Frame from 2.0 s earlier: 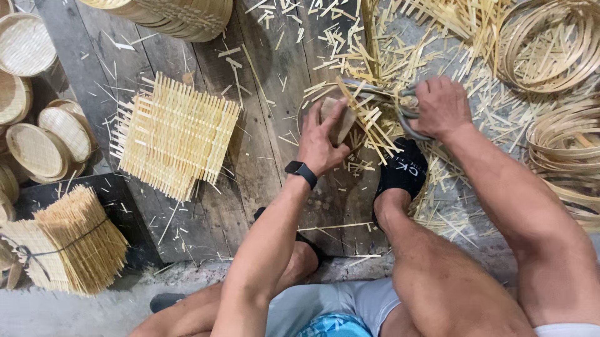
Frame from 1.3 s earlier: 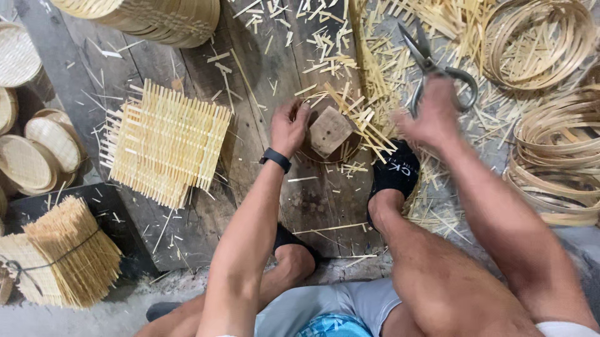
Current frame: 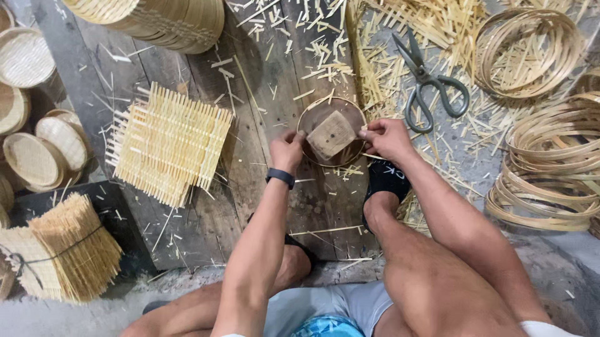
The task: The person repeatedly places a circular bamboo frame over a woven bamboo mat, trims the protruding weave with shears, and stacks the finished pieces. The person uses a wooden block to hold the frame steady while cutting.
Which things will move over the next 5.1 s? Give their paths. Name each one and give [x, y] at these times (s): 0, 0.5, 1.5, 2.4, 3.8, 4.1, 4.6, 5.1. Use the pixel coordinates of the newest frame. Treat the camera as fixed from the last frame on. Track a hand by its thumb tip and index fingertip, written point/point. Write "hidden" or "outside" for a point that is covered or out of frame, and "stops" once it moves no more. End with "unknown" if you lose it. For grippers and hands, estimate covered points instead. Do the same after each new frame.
round wooden mold with block handle: [332, 133] [332, 121] [350, 120] [373, 144] [326, 120] [328, 117] hidden hidden
round woven bamboo tray: [332, 132] [333, 124] [333, 112] [290, 50] hidden hidden hidden hidden
woven bamboo mat: [179, 137] [179, 137] [179, 137] [179, 137] [178, 138] [196, 133] [316, 113] [313, 117]
left hand: [303, 128]/[298, 127] [310, 134]/[310, 132] [312, 117]/[318, 108] [278, 105]/[287, 89] [224, 139]/[211, 110] [244, 142]/[240, 116] [319, 150]/[312, 128] [284, 134]/[279, 127]
right hand: [362, 132]/[365, 131] [362, 134]/[363, 135] [345, 141]/[361, 114] [397, 148]/[379, 132] [352, 126]/[353, 132] [366, 122]/[362, 130] [355, 117]/[358, 104] [350, 122]/[356, 107]

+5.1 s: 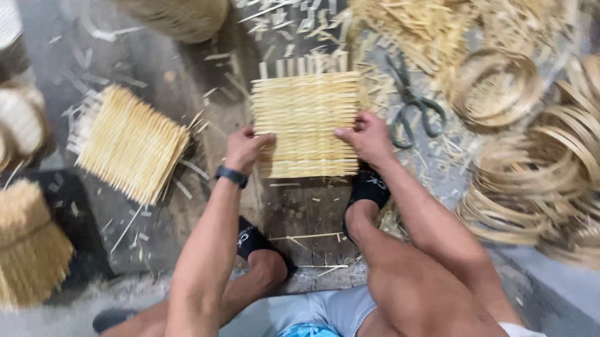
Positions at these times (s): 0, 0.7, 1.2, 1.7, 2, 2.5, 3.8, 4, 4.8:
thin bamboo ring: hidden [483, 96] [387, 147] [356, 212] [346, 196] [322, 151] [311, 129] [308, 125] [310, 122]
left hand: [272, 137]/[267, 130] [218, 126]/[194, 115] [337, 111]/[341, 127] [295, 111]/[301, 173] [276, 116]/[293, 147] [263, 110]/[262, 137] [274, 124]/[273, 121] stops
right hand: [338, 132]/[345, 118] [460, 128]/[458, 129] [447, 141]/[444, 125] [312, 184]/[327, 172] [310, 158]/[318, 147] [372, 105]/[364, 130] [344, 116]/[349, 112] stops

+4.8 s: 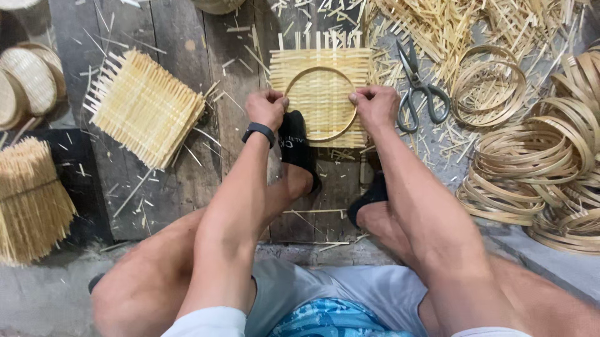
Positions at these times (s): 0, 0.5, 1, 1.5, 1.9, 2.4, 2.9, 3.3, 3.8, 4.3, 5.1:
large metal shears: [416, 86] [416, 86] [416, 86] [416, 86] [416, 86] [416, 86] [416, 86] [412, 123] [407, 129] [361, 129] [374, 111]
round wooden mold with block handle: hidden hidden hidden hidden hidden hidden [304, 104] [304, 104] [322, 107] [319, 110] [338, 117]
woven bamboo mat: [319, 95] [319, 95] [334, 91] [336, 89] [321, 115] [330, 74] [309, 102] [309, 102] [324, 104] [317, 105] [338, 117]
thin bamboo ring: [320, 104] [322, 107] [329, 104] [327, 104] [321, 118] [330, 80] [307, 104] [307, 104] [322, 106] [318, 109] [336, 117]
left hand: [284, 99]/[281, 97] [286, 95]/[283, 93] [320, 71]/[318, 70] [319, 66]/[321, 65] [315, 74]/[312, 87] [319, 98]/[315, 84] [371, 154]/[375, 147] [355, 119]/[356, 93] [337, 127]/[330, 87] [330, 133]/[311, 93] [335, 141]/[338, 97]
right hand: [353, 97]/[358, 93] [344, 104]/[355, 89] [306, 148]/[309, 109] [307, 144]/[309, 105] [331, 70]/[333, 90] [446, 83]/[461, 87] [409, 122]/[433, 105] [399, 142]/[407, 139] [392, 138]/[402, 145] [354, 138]/[362, 151] [388, 122]/[405, 114]

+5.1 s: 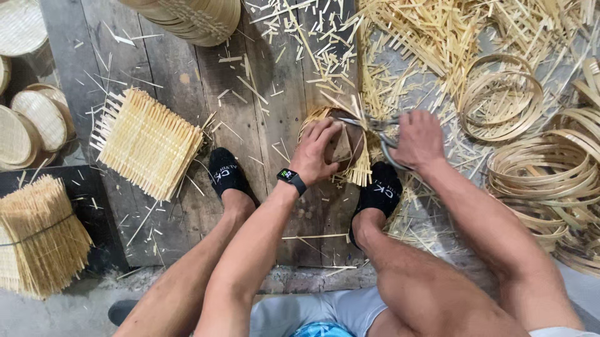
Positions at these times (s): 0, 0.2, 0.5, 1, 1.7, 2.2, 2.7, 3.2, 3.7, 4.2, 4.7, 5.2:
large metal shears: [377, 128] [386, 128] [372, 124] [378, 125] [370, 120] [367, 119] [370, 125] [380, 126] [369, 126] [380, 130] [395, 117] [374, 131]
round wooden mold with block handle: [337, 140] [324, 134] [327, 138] [329, 138] [328, 139] [327, 140] [331, 142] [328, 142] [331, 142] [326, 139] [329, 143] [329, 146]
woven bamboo mat: [337, 140] [322, 132] [325, 135] [327, 135] [327, 136] [325, 138] [329, 140] [327, 139] [331, 140] [326, 139] [328, 143] [329, 146]
thin bamboo ring: [336, 140] [322, 134] [325, 138] [328, 138] [327, 138] [326, 140] [331, 142] [327, 141] [330, 141] [326, 139] [328, 143] [329, 146]
left hand: [336, 164]/[336, 121] [337, 158]/[317, 120] [333, 154]/[320, 118] [326, 163]/[328, 125] [335, 162]/[312, 123] [331, 163]/[311, 124] [335, 165]/[319, 123] [325, 171]/[330, 122] [331, 166]/[320, 117] [339, 165]/[333, 120] [338, 174]/[340, 128] [332, 175]/[347, 139]
right hand: [392, 137]/[410, 129] [401, 131]/[410, 127] [390, 134]/[402, 126] [392, 132]/[404, 128] [395, 137]/[399, 121] [392, 121]/[399, 123] [388, 127]/[401, 124] [395, 142]/[410, 124] [391, 134]/[407, 125] [396, 132]/[407, 128] [403, 128]/[410, 121] [394, 145]/[405, 136]

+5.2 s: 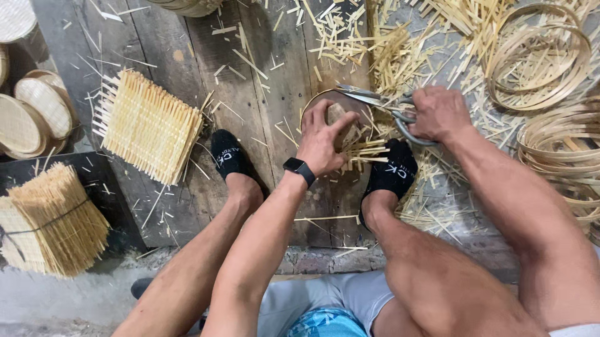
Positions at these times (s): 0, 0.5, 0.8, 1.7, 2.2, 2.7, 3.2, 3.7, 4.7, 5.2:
large metal shears: [387, 105] [441, 75] stops
round wooden mold with block handle: [337, 124] [336, 128] [336, 128] [345, 130] [342, 127] [341, 116] [362, 115] [380, 135] [377, 135] [375, 133]
woven bamboo mat: [337, 124] [336, 127] [336, 127] [345, 128] [342, 126] [341, 117] [345, 109] [303, 109] hidden hidden
thin bamboo ring: [337, 124] [336, 127] [336, 127] [345, 128] [342, 126] [341, 117] [345, 109] [303, 109] hidden hidden
bunch of bamboo offcuts: [364, 152] [344, 158] [410, 50] hidden hidden hidden hidden hidden hidden hidden
left hand: [340, 155]/[356, 116] [324, 168]/[306, 151] [349, 97]/[339, 82] [335, 89]/[330, 85] [315, 129]/[311, 124] [328, 142]/[329, 140] [335, 129]/[325, 107] [268, 89]/[279, 101] outside outside
right hand: [409, 119]/[422, 108] [435, 108]/[465, 88] [403, 113]/[408, 108] [370, 116]/[376, 116] [373, 126]/[375, 125] [369, 131]/[369, 136] [355, 134]/[371, 114] [398, 142]/[381, 122] [400, 137]/[384, 127] [397, 135]/[384, 125]

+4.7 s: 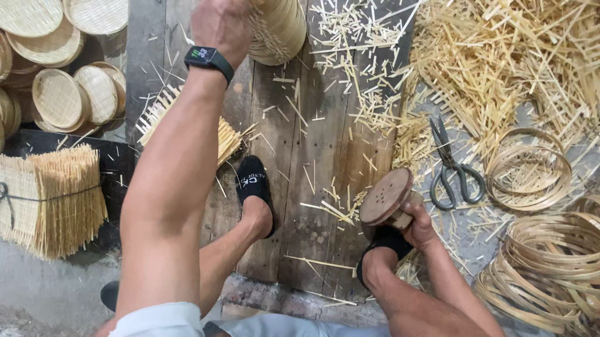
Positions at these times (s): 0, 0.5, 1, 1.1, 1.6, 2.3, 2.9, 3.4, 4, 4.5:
round wooden mold with block handle: [387, 198] [385, 195] [352, 166] [349, 167] [352, 166] hidden hidden hidden hidden hidden
woven bamboo mat: [187, 129] [187, 129] [187, 129] [187, 129] [188, 135] [355, 166] [334, 164] [347, 166] stops
thin bamboo ring: hidden hidden hidden hidden hidden hidden [529, 170] [566, 181] outside [429, 244]
left hand: [239, 7]/[249, 1] [247, 17]/outside [324, 155]/[323, 149] [299, 154]/[297, 139] [210, 157]/[202, 152] [341, 202]/[345, 186] [297, 159]/[283, 145] [286, 136]/[274, 121] [376, 178]/[376, 164] [401, 190]/[409, 185]
right hand: [406, 205]/[392, 192] [404, 202]/[393, 191] [378, 171]/[368, 172] [372, 178]/[367, 183] [386, 189]/[378, 196] [379, 178]/[381, 170] [458, 174]/[469, 173] [518, 182]/[515, 187] outside [465, 219]/[470, 186]

